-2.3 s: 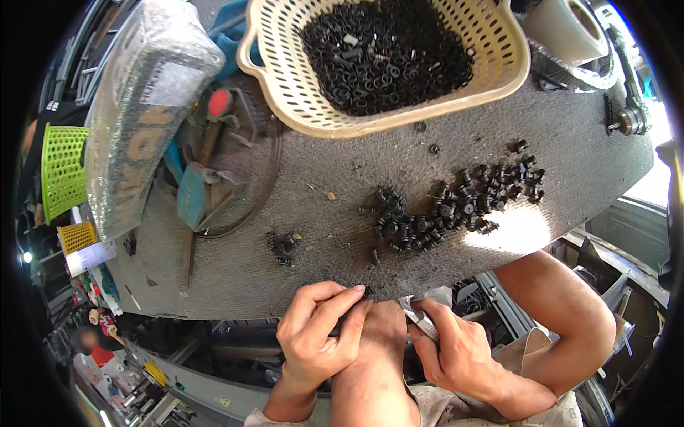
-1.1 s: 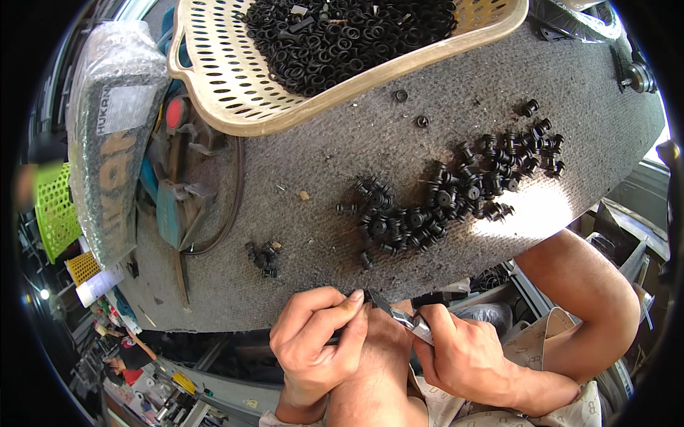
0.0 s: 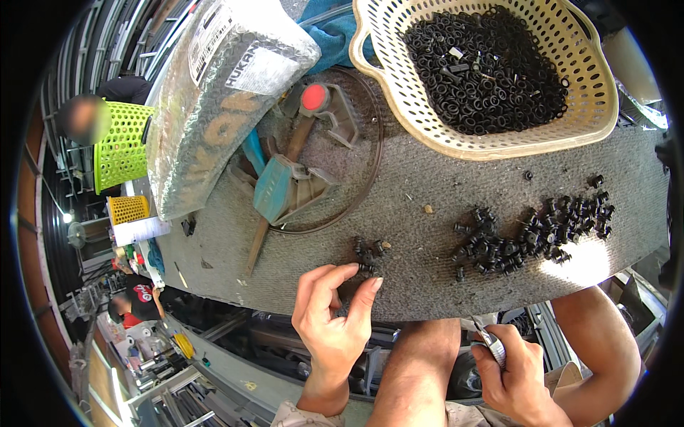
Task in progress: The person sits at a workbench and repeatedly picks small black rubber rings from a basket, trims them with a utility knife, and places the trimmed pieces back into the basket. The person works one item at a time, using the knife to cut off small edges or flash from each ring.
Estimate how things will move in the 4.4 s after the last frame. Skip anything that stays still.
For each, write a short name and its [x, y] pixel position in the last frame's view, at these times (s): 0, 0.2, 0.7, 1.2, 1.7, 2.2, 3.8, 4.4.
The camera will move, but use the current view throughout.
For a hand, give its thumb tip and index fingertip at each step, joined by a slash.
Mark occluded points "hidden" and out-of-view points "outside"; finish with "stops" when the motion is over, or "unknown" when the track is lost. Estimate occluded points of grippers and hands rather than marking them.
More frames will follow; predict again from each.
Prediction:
utility knife: [493, 344] [491, 343] [471, 345] [463, 351] [459, 351] [464, 346] [495, 347] [493, 348]
small black spool roller: [363, 271] [370, 266] [437, 310] [433, 312] [435, 310] [434, 308] [429, 252] [429, 252]
small black spool roller: hidden hidden hidden hidden hidden hidden [384, 259] [404, 307]
left hand: [373, 281]/[349, 269] [378, 277]/[356, 265] [426, 321]/[429, 311] [424, 319]/[426, 313] [426, 316]/[425, 315] [427, 313]/[423, 309] [388, 273]/[370, 253] [405, 310]/[391, 287]
right hand: [482, 355]/[484, 329] [480, 354]/[483, 328] [464, 358]/[475, 336] [459, 365]/[471, 338] [453, 362]/[465, 349] [451, 358]/[467, 347] [483, 353]/[485, 330] [481, 357]/[484, 330]

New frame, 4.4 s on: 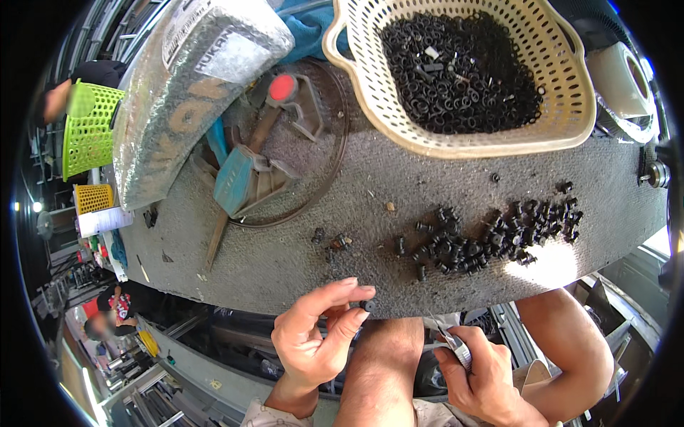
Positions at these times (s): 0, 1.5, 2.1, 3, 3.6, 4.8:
utility knife: [457, 347] [443, 344] [420, 347] [410, 341] [447, 348] [457, 344]
small black spool roller: [364, 305] [392, 299] [388, 304] [388, 302] [378, 308] [380, 239]
small black spool roller: [338, 244] [338, 244] [338, 244] [338, 244] [338, 244] [377, 297]
left hand: [366, 308]/[351, 284] [382, 311]/[383, 292] [374, 317]/[377, 303] [375, 313]/[375, 306] [374, 313]/[363, 302] [381, 304]/[364, 288]
right hand: [445, 356]/[448, 329] [431, 354]/[439, 332] [422, 362]/[428, 335] [410, 358]/[426, 343] [434, 356]/[443, 339] [442, 351]/[448, 336]

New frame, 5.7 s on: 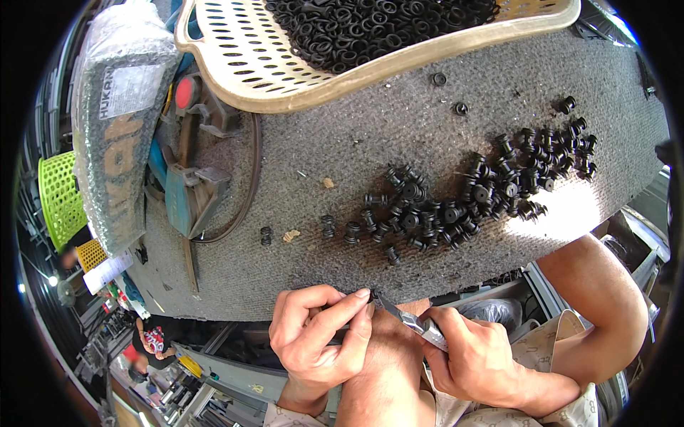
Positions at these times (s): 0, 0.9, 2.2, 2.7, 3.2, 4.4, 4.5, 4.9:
utility knife: [427, 332] [441, 329] [453, 327] [442, 329] [435, 331] [455, 325] [500, 312] [555, 355]
small black spool roller: [373, 296] [349, 291] hidden hidden hidden hidden hidden hidden
small black spool roller: [266, 236] [266, 236] [282, 293] [372, 300] [373, 298] [293, 285] [292, 275] [250, 317]
left hand: [362, 309]/[362, 294] [353, 299]/[341, 286] [298, 293]/[273, 277] [367, 309]/[363, 299] [365, 309]/[364, 299] [303, 291]/[286, 277] [296, 277]/[280, 263] [238, 329]/[235, 302]
right hand: [425, 343]/[433, 327] [432, 341]/[443, 324] [438, 339]/[434, 315] [437, 343]/[438, 320] [429, 347]/[432, 318] [447, 345]/[455, 317] [479, 339]/[501, 310] [530, 348]/[530, 329]

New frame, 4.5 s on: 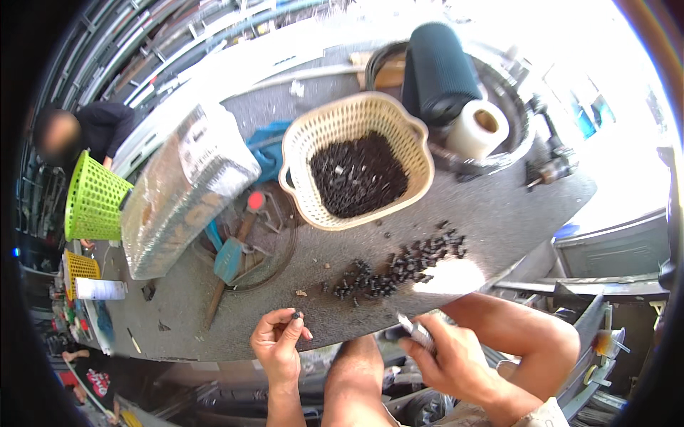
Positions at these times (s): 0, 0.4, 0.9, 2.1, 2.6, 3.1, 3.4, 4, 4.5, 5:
utility knife: [418, 333] [447, 334] [506, 209] [492, 216] stops
beige basket of black rings: [357, 163] [357, 163] [357, 163] [289, 230] [265, 308] stops
small black spool roller: [296, 316] [281, 319] [301, 294] hidden hidden hidden hidden hidden hidden [380, 393]
left hand: [297, 320]/[288, 310] [269, 328]/[272, 312] [303, 298]/[298, 286] [246, 392]/[246, 384] outside outside outside [393, 388]/[398, 376] [379, 383]/[387, 370] [376, 395]/[377, 387]
right hand: [408, 348]/[417, 330] [434, 339]/[436, 335] [504, 227]/[506, 213] [345, 285]/[322, 277] [356, 327]/[348, 310] [357, 401]/[354, 387] unknown

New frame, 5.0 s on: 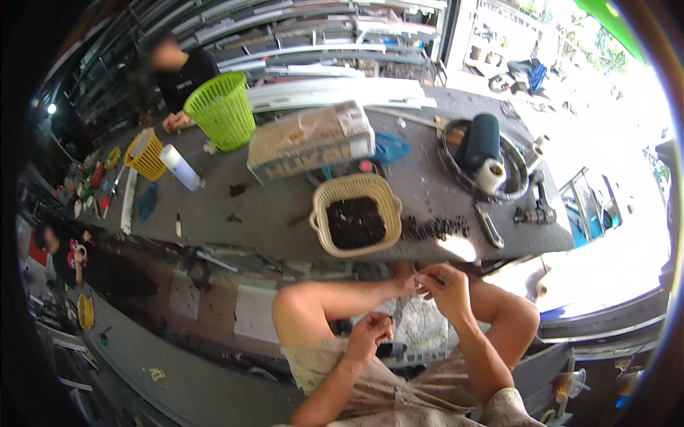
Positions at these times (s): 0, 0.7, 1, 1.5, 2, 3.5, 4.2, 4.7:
small black spool roller: [390, 319] [402, 330] [403, 330] [402, 326] [397, 323] [398, 325] [399, 327] hidden
small black rubber ring: [419, 276] [406, 328] [405, 329] hidden hidden hidden hidden hidden
left hand: [387, 320]/[388, 316] [397, 332]/[397, 329] [400, 334]/[398, 330] [405, 333]/[405, 324] [396, 321]/[398, 320] [393, 328]/[395, 322] [394, 330]/[395, 325] [394, 342]/[392, 338]
right hand: [417, 274]/[419, 272] [408, 326]/[405, 323] [410, 329]/[406, 325] [410, 327]/[408, 324] [374, 222]/[372, 221] [408, 321]/[406, 317] [407, 326]/[406, 321] [428, 352]/[423, 345]

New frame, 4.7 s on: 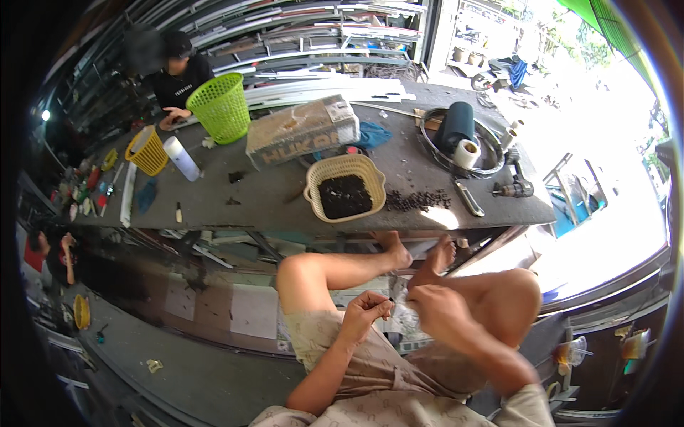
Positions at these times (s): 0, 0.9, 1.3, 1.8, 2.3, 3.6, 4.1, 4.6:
left hand: [387, 304]/[384, 301] [334, 190]/[334, 182] [338, 185]/[336, 176] [339, 216]/[338, 205] [334, 198]/[335, 193] [384, 225]/[380, 215] [386, 221]/[380, 218] [388, 237]/[384, 234]
right hand: [419, 304]/[414, 297] [420, 197]/[421, 193] [421, 216]/[420, 211] [387, 213]/[389, 207] [351, 212]/[351, 212] [421, 192]/[418, 197] [414, 213]/[412, 214] [407, 222]/[406, 222]

